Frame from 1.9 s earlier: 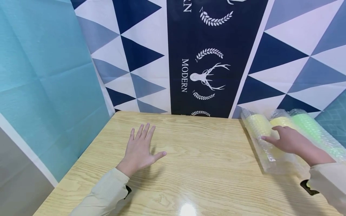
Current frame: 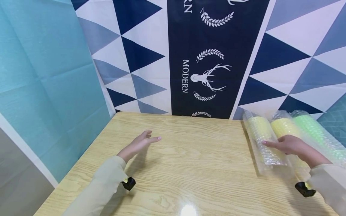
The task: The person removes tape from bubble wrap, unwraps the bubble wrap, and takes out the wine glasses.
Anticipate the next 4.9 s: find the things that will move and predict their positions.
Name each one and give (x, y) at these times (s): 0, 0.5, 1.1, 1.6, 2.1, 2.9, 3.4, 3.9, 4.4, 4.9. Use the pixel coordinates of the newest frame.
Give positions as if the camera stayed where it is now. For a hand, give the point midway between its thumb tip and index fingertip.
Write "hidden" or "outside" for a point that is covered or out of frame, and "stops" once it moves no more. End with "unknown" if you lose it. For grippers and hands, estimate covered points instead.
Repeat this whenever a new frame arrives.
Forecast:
yellow plastic wine glass: (264, 135) (254, 137) (243, 140) (233, 141) (225, 141) (213, 143) (209, 143) (205, 144) (201, 144) (200, 144)
clear bubble wrap sheet: (266, 143) (257, 145) (246, 147) (235, 148) (228, 149) (216, 150) (212, 150) (206, 150) (202, 151) (201, 151)
left hand: (161, 134) (165, 136) (169, 137) (171, 137) (173, 138) (181, 141) (188, 145) (192, 147) (196, 148) (200, 150)

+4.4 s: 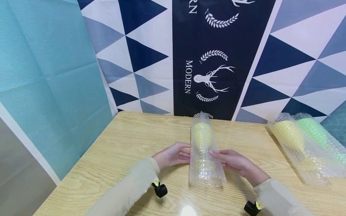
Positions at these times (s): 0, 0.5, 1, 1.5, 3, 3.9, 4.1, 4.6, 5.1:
right hand: (218, 154) (215, 154) (213, 155) (209, 154) (211, 148) (213, 149) (212, 148) (212, 145) (209, 141)

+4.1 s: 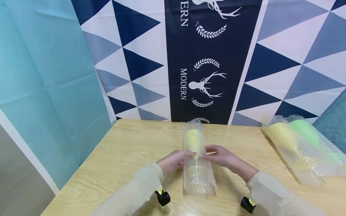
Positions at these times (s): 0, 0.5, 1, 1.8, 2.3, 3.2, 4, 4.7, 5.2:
right hand: (208, 152) (208, 149) (205, 145) (201, 135) (199, 134) (197, 133) (200, 134) stops

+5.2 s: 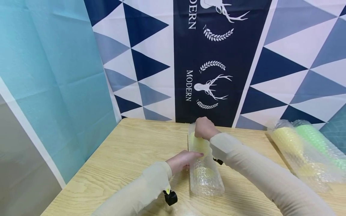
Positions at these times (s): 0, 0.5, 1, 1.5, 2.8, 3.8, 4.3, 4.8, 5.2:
clear bubble wrap sheet: (204, 160) (204, 160) (204, 160) (205, 160) (204, 159) (212, 160) stops
right hand: (205, 134) (206, 133) (207, 133) (211, 132) (215, 129) (239, 135) (243, 144) (242, 148) (237, 144)

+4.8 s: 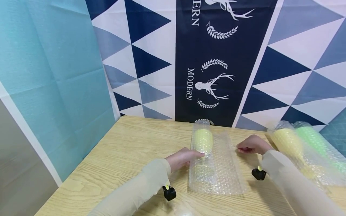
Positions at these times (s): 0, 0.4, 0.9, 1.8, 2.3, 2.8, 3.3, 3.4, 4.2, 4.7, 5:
clear bubble wrap sheet: (212, 160) (212, 160) (212, 160) (212, 160) (212, 160) (213, 160) (213, 160) (213, 160) (210, 160) (206, 160) (202, 160)
left hand: (208, 157) (208, 157) (208, 156) (208, 157) (207, 157) (203, 154) (208, 145) (209, 146) (209, 151) (197, 152) (186, 158)
right hand: (242, 149) (238, 145) (232, 142) (222, 165) (228, 170) (231, 178) (230, 182) stops

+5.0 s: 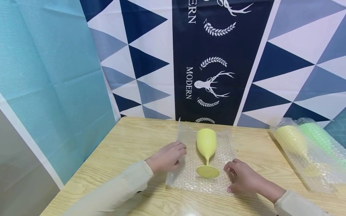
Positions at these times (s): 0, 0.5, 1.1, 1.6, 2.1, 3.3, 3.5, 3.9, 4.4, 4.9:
left hand: (187, 158) (179, 163) (178, 167) stops

